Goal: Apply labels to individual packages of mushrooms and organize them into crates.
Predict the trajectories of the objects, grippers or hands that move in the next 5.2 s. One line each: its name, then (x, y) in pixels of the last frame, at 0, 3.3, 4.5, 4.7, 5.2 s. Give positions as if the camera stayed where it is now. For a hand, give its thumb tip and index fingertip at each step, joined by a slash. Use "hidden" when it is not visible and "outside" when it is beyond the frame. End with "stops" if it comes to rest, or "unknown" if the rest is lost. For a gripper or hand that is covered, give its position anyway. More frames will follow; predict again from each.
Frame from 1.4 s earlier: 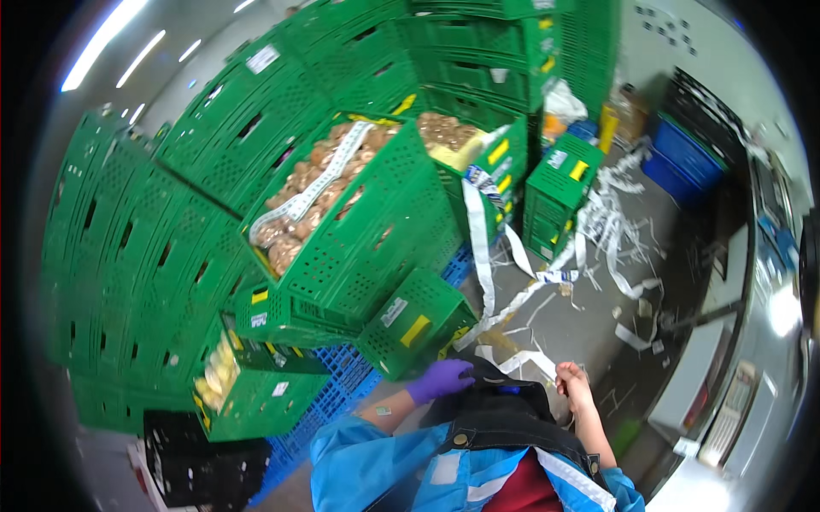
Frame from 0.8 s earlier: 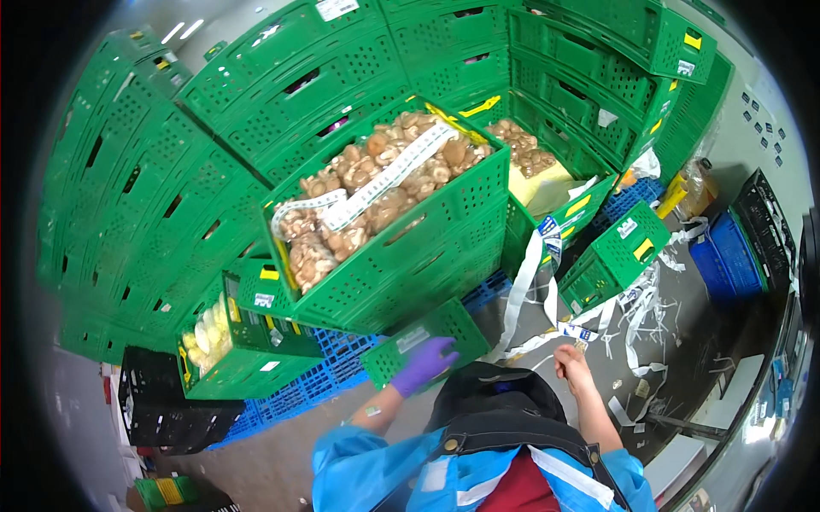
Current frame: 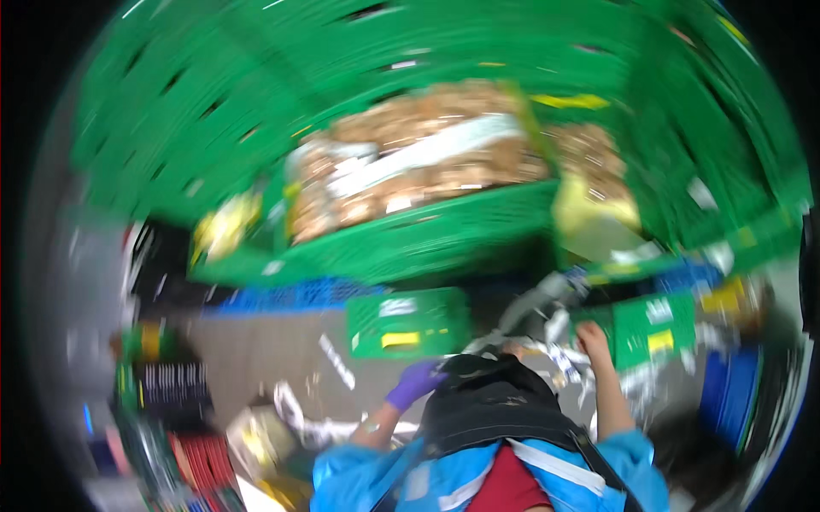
black plastic crate: hidden (152, 390) (138, 392) (134, 389) (170, 388)
left hand: (448, 375)/(440, 363) (167, 391)/(170, 393) (137, 386)/(133, 397) (132, 380)/(135, 391) (156, 367)/(157, 371)

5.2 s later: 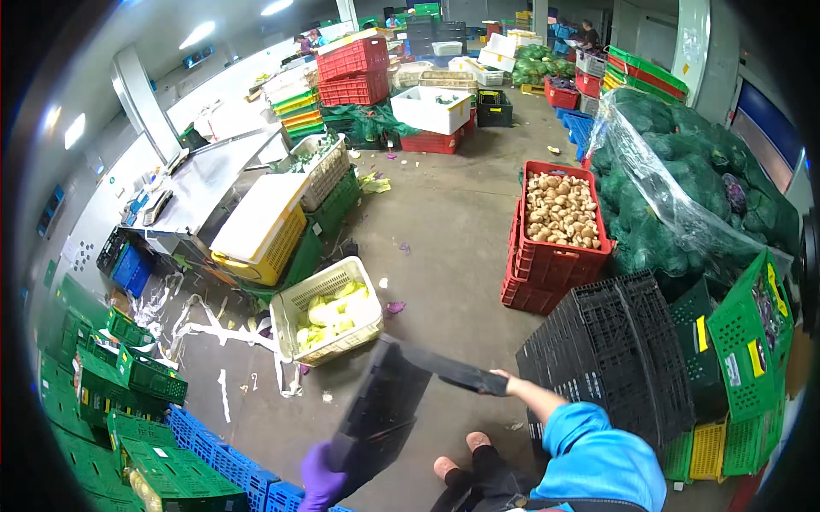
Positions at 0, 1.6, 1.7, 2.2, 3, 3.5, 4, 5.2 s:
black plastic crate: (391, 403) (402, 424) (400, 429) (410, 434) (413, 433) (405, 423) (420, 428) (183, 336)
left hand: (343, 474)/(325, 457) (374, 472)/(363, 470) (373, 476)/(362, 474) (390, 480)/(371, 480) (352, 459)/(356, 462) (343, 450)/(349, 452) (331, 483)/(338, 483) (174, 389)/(166, 396)
right hand: (468, 391)/(463, 382) (464, 416)/(462, 383) (461, 418)/(459, 385) (421, 432)/(419, 422) (464, 411)/(455, 422) (445, 366)/(439, 375) (443, 432)/(443, 428) (136, 322)/(145, 333)

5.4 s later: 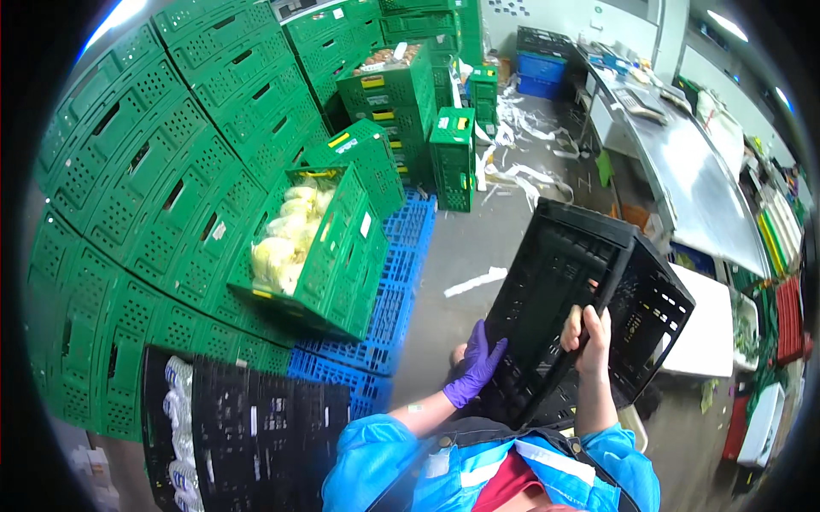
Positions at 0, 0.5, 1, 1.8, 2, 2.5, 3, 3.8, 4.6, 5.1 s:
black plastic crate: (583, 314) (525, 151) (457, 113) (455, 135) (457, 102) (457, 93) stops
sheet of labels: hidden hidden hidden (443, 69) (443, 69) (443, 69) (443, 69) (436, 36) (442, 37) (438, 55)
left hand: (504, 342)/(481, 320) (481, 206)/(469, 206) (481, 165)/(470, 166) (431, 120)/(426, 128) (456, 79)/(448, 80) (465, 63)/(458, 60) (465, 62)/(458, 64) (453, 70)/(444, 70) (452, 78)/(452, 80) (454, 77)/(453, 82)
right hand: (595, 305)/(585, 286) (483, 107)/(480, 121) (430, 108)/(433, 118) (473, 71)/(465, 73) (489, 61)/(486, 63) (484, 60)/(483, 64) (458, 61)/(446, 60) (448, 30)/(446, 29) (453, 30)/(452, 31) (450, 55)/(445, 54)

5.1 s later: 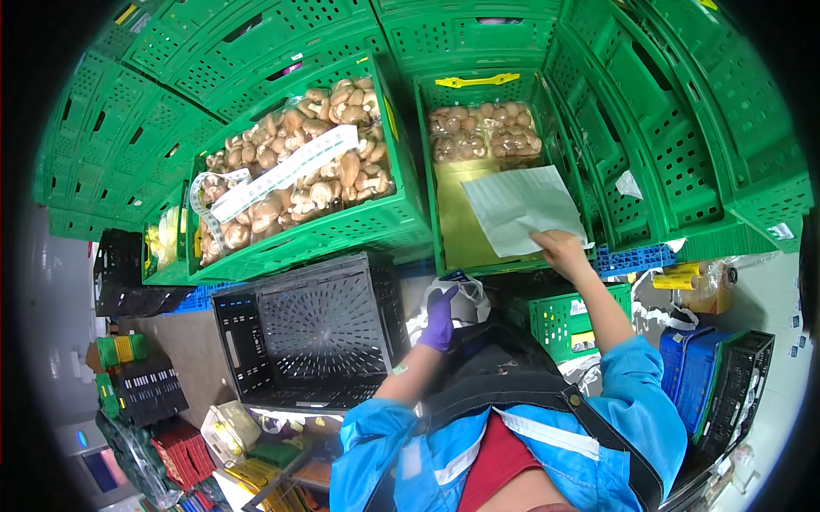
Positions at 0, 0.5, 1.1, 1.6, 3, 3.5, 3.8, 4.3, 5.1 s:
sheet of labels: (523, 211) (514, 251) stops
pair of clear mushroom packs: (515, 147) (515, 147) (515, 147) (511, 155) (507, 154) (324, 323) (312, 353) (325, 317) (325, 299)
clear mushroom pack: (507, 116) (507, 116) (507, 116) (507, 116) (504, 110) (521, 123) (365, 332) (350, 299) (360, 297)
left hand: (453, 288)/(452, 284) (455, 280)/(458, 277) (480, 213)/(461, 204) (498, 162)/(487, 169) (513, 178)/(504, 174) (313, 320)/(306, 313) (307, 328)/(308, 322) (314, 301)/(312, 292) (318, 310)/(295, 297)
right hand: (544, 248)/(535, 235) (532, 268)/(522, 251) (531, 178)/(531, 174) (517, 142)/(523, 133) (496, 125)/(493, 122) (553, 113)/(565, 108) (377, 299)/(380, 274) (343, 303)/(339, 282) (341, 353)/(337, 346)

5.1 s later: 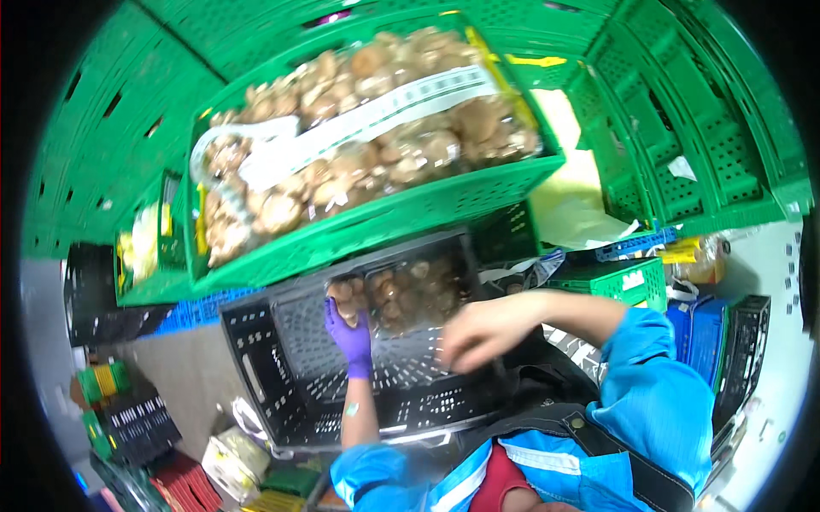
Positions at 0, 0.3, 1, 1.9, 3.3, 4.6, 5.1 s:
sheet of labels: (583, 227) (583, 227) (583, 227) (583, 227) (575, 226) (606, 322) (607, 299)
long white strip with blue labels: hidden hidden hidden hidden (532, 284) (542, 321) (542, 320)
pair of clear mushroom packs: (503, 112) (503, 112) (496, 119) (436, 371) (425, 367) stops
left hand: (365, 315)/(334, 301) (525, 293)/(531, 267) (563, 260)/(527, 228) (374, 388)/(361, 357) (522, 257)/(504, 254) (537, 323)/(529, 324) (535, 324)/(528, 323)
right hand: (469, 364)/(452, 357) (557, 135)/(550, 142) (503, 103)/(509, 109) (446, 341)/(433, 328) (601, 256)/(600, 220) (639, 300)/(644, 296) (642, 285)/(649, 276)

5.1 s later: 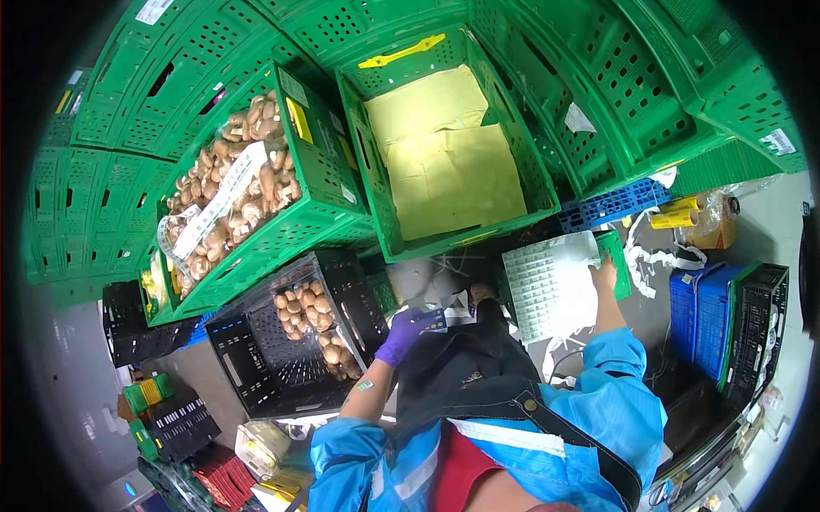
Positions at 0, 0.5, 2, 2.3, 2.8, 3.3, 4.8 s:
green crate with yellow paper liner: (445, 147) (440, 146) (690, 453) (723, 381) (697, 256) (668, 243) (679, 302)
long white strip with blue labels: (442, 316) (442, 322) (438, 340) (444, 355) (475, 381) (492, 376) (374, 439)
left hand: (431, 321)/(427, 320) (437, 325)/(431, 320) (438, 335)/(431, 322) (442, 346)/(432, 337) (471, 374)/(464, 364) (483, 385)/(481, 377) outside/(262, 502)
right hand: (593, 266)/(604, 254) (456, 239)/(465, 224) unknown

